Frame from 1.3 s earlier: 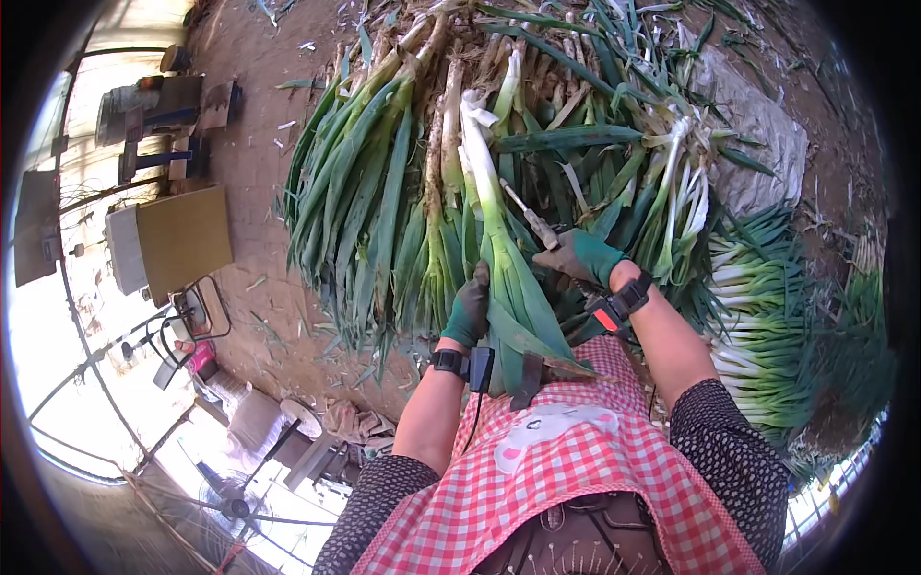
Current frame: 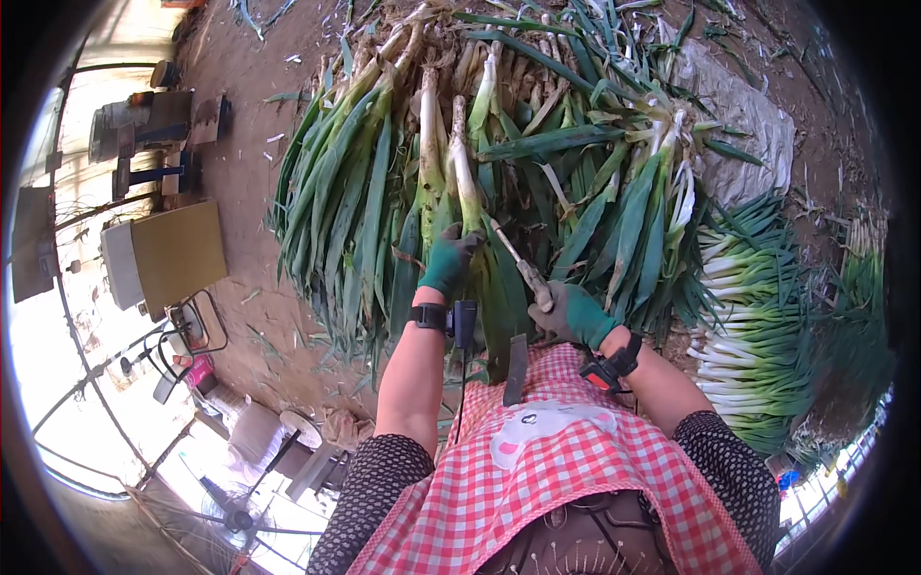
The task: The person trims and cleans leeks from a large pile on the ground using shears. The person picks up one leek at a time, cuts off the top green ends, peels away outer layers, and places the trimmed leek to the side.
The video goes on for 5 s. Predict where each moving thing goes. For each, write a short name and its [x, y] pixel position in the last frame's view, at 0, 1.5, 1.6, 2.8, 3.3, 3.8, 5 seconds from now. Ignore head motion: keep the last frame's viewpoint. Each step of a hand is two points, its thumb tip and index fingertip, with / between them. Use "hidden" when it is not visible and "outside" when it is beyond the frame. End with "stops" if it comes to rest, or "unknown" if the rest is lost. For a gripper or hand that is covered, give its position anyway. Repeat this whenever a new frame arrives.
metal trimming tool with narrow tip: [527, 270] [533, 263] [532, 255] [543, 246] [516, 245] [523, 262] [516, 258]
leek with white stalk: [469, 208] [473, 232] [474, 231] [640, 193] stops
leek with white stalk: [430, 187] [430, 187] [430, 187] [438, 196] [470, 210] [475, 221] [459, 257]
left hand: [476, 232]/[473, 223] [465, 247]/[470, 248] [471, 248]/[474, 247] [445, 263]/[430, 242] [494, 253]/[495, 250] [504, 260]/[481, 254] [449, 272]/[484, 274]
right hand: [527, 303]/[540, 302] [531, 299]/[545, 288] [530, 288]/[544, 276] [548, 280]/[562, 262] [516, 261]/[532, 264] [528, 283]/[542, 278] [526, 263]/[537, 257]

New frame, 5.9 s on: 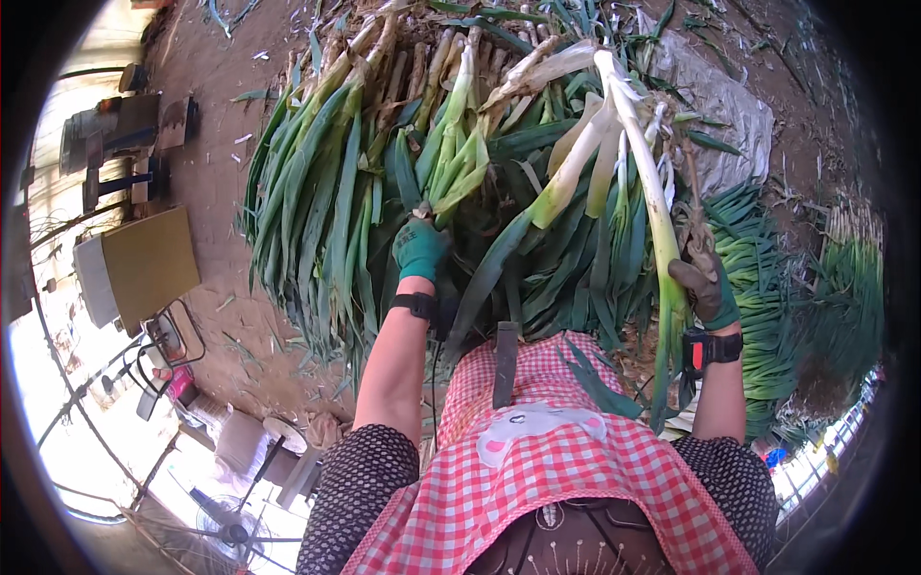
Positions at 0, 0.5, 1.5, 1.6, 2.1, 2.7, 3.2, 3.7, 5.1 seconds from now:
metal trimming tool with narrow tip: [698, 218] [581, 162] [458, 161] [457, 160] [483, 183] [686, 214] [594, 250] [623, 270] [490, 202]
leek with white stalk: [663, 237] [651, 182] [651, 182] [651, 182] [651, 182] hidden hidden hidden hidden
leek with white stalk: [442, 198] [455, 229] [463, 245] [466, 246] [518, 239] [672, 218] [676, 216] [676, 216] hidden
leek with white stalk: hidden hidden hidden hidden hidden [347, 117] [353, 120] [492, 184] [457, 221]
left hand: [453, 230]/[431, 212] [468, 285]/[438, 262] [485, 285]/[470, 268] [483, 288]/[468, 271] [527, 308]/[515, 278] [328, 158]/[290, 133] [334, 178]/[320, 167] [477, 270]/[475, 265] [433, 264]/[464, 265]
right hand: [671, 264]/[669, 239] [575, 190]/[583, 189] [461, 180]/[471, 181] [455, 181]/[465, 184] [480, 203]/[491, 187] [670, 224]/[683, 209] [587, 257]/[592, 249] [618, 270]/[625, 269] [491, 217]/[505, 221]

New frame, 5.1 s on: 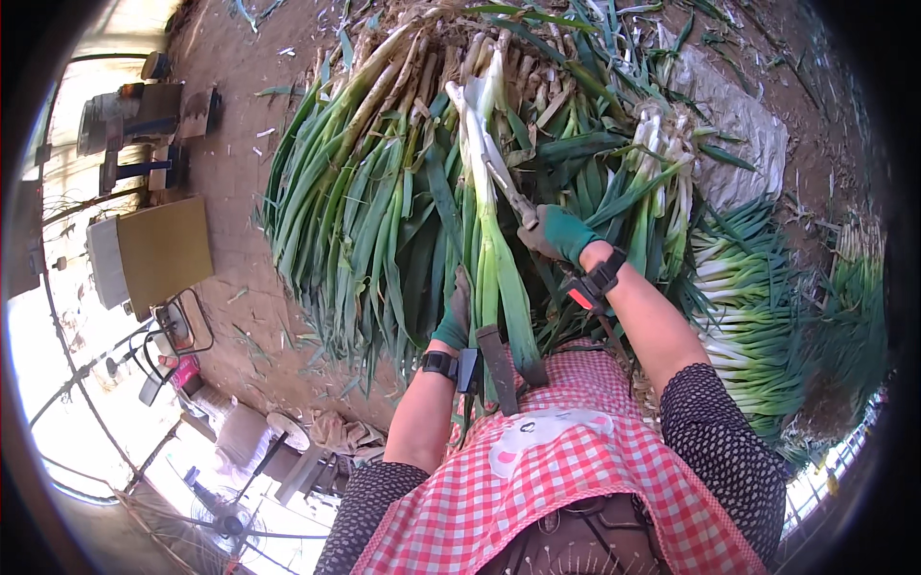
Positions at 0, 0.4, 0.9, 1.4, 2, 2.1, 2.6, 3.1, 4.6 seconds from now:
metal trimming tool with narrow tip: [518, 201] [504, 146] [662, 222] [567, 205] [556, 157] [528, 152] [562, 119] [570, 152] [546, 250]
leek with white stalk: [486, 216] [499, 215] [645, 195] [674, 200] [674, 200] [674, 200] [674, 200] [674, 200] hidden
leek with white stalk: [492, 93] [492, 93] [492, 93] [508, 125] [547, 176] [527, 188] [561, 174] [584, 209] [651, 206]
leek with white stalk: hidden hidden hidden hidden [539, 114] [539, 114] [539, 114] [539, 114] [514, 202]
left hand: [458, 259]/[487, 263] [462, 257]/[492, 260] [505, 212]/[501, 207] [497, 186]/[474, 171] [515, 255]/[524, 240] [502, 257]/[502, 240] [558, 227]/[537, 201] [570, 247]/[570, 237] [494, 228]/[489, 227]
right hand: [518, 216]/[531, 221] [494, 174]/[505, 187] [631, 235]/[643, 209] [566, 232]/[575, 226] [538, 176]/[548, 187] [521, 167]/[533, 175] [552, 139]/[561, 142] [553, 176]/[569, 170] [542, 266]/[553, 270]

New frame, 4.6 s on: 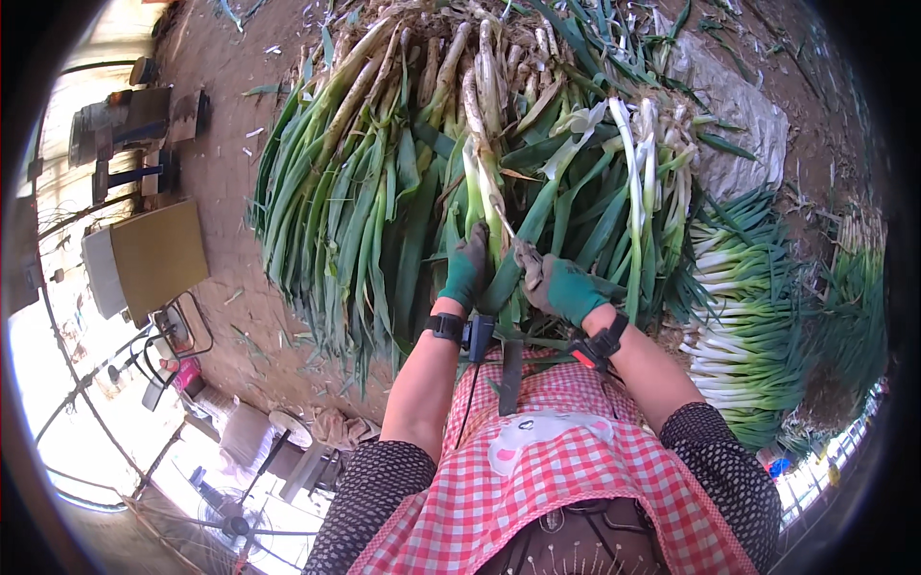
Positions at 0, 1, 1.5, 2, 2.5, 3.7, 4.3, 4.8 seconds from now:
metal trimming tool with narrow tip: [522, 253] [494, 154] [524, 206] [703, 199] [524, 247] [498, 190] [510, 172] [508, 167]
leek with white stalk: [484, 208] [498, 232] [491, 231] [686, 214] [673, 213] stops
leek with white stalk: [492, 122] [492, 122] [492, 122] [471, 153] [481, 203] [482, 234] [521, 254] [516, 254]
left hand: [468, 234]/[464, 232] [519, 264]/[509, 260] [505, 279]/[505, 258] [486, 211]/[450, 193] [489, 266]/[465, 241] [490, 283]/[491, 276] [530, 307]/[543, 312] [538, 312]/[536, 311]
right hand: [520, 270]/[532, 272] [493, 174]/[496, 174] [523, 232]/[535, 231] [675, 215]/[688, 184] [532, 263]/[539, 255] [500, 212]/[511, 220] [510, 189]/[521, 199] [501, 184]/[513, 192]

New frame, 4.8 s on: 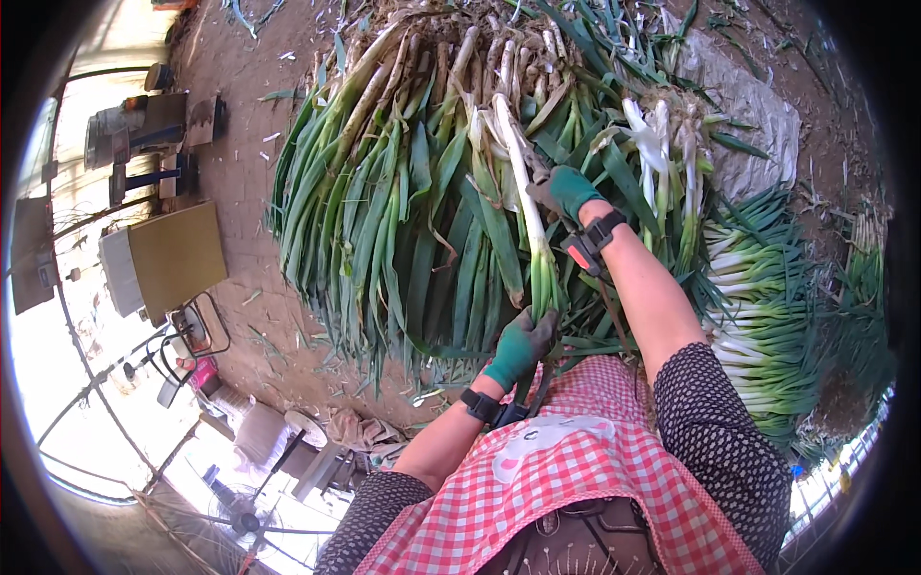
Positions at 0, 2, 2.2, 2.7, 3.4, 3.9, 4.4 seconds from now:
metal trimming tool with narrow tip: [535, 165] [588, 239] [573, 183] [577, 255] [689, 230] [555, 247] [561, 211]
leek with white stalk: [540, 252] [659, 238] stops
leek with white stalk: hidden [565, 211] [555, 217] [549, 218] [692, 221] [677, 230] [677, 230]
slender leek: hidden [456, 181] [456, 181] [456, 181] [460, 192] [543, 215] [540, 227]
left hand: [557, 310]/[556, 309] [551, 264]/[551, 267] [541, 268]/[545, 274] [538, 265]/[544, 264] [444, 213]/[433, 195] [530, 237]/[531, 233] [535, 247]/[529, 237]
right hand: [528, 181]/[539, 190] [581, 265]/[594, 266] [570, 197]/[582, 202] [568, 268]/[577, 274] [674, 235]/[685, 224] [547, 277]/[555, 275] [554, 232]/[563, 239]

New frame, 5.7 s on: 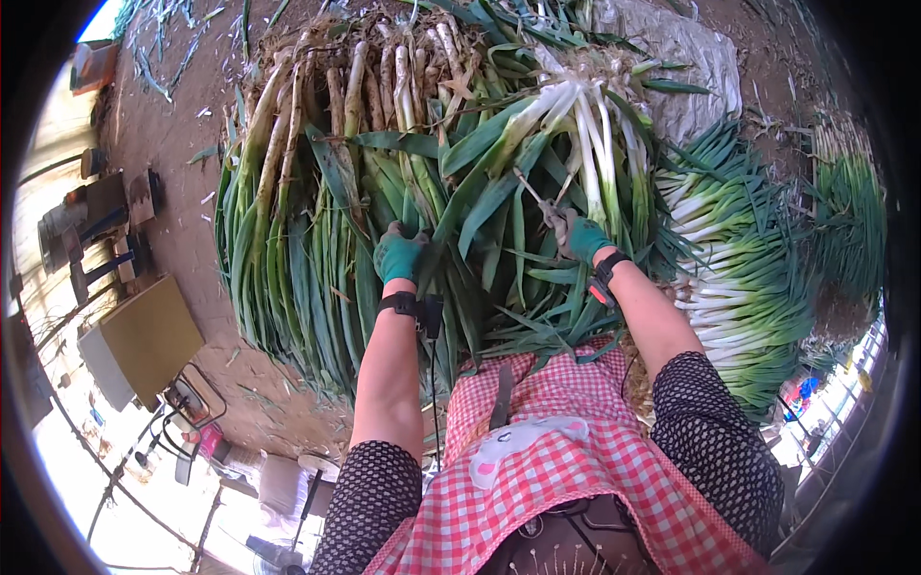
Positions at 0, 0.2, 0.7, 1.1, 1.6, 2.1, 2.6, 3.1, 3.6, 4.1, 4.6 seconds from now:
metal trimming tool with narrow tip: [547, 208] [585, 213] [494, 271] [479, 257] [442, 168] [432, 164] [629, 158] [395, 247] [550, 279] [561, 297] [499, 306]
leek with white stalk: [409, 161] [412, 163] [428, 190] [424, 196] [450, 213] [455, 221] [624, 154] [602, 154] stops
bunch of unpeeled leeks: hidden hidden [243, 177] [243, 177] [243, 177] [243, 177] [243, 177] [243, 177] [235, 188] [243, 174] [318, 223]
left hand: [416, 231]/[390, 222] [421, 224]/[417, 224] [438, 270]/[445, 251] [439, 280]/[447, 265] [461, 297]/[449, 262] [474, 296]/[469, 275] [345, 248]/[316, 241] [409, 286]/[402, 271] [245, 219]/[209, 215] [243, 191]/[228, 195] [332, 225]/[339, 241]
right hand: [554, 214]/[557, 210] [585, 215]/[595, 217] [502, 288]/[511, 278] [483, 271]/[495, 276] [435, 187]/[445, 183] [425, 187]/[444, 181] [608, 177]/[623, 156] [402, 278]/[414, 264] [547, 314]/[548, 282] [548, 324]/[556, 308] [488, 339]/[502, 312]

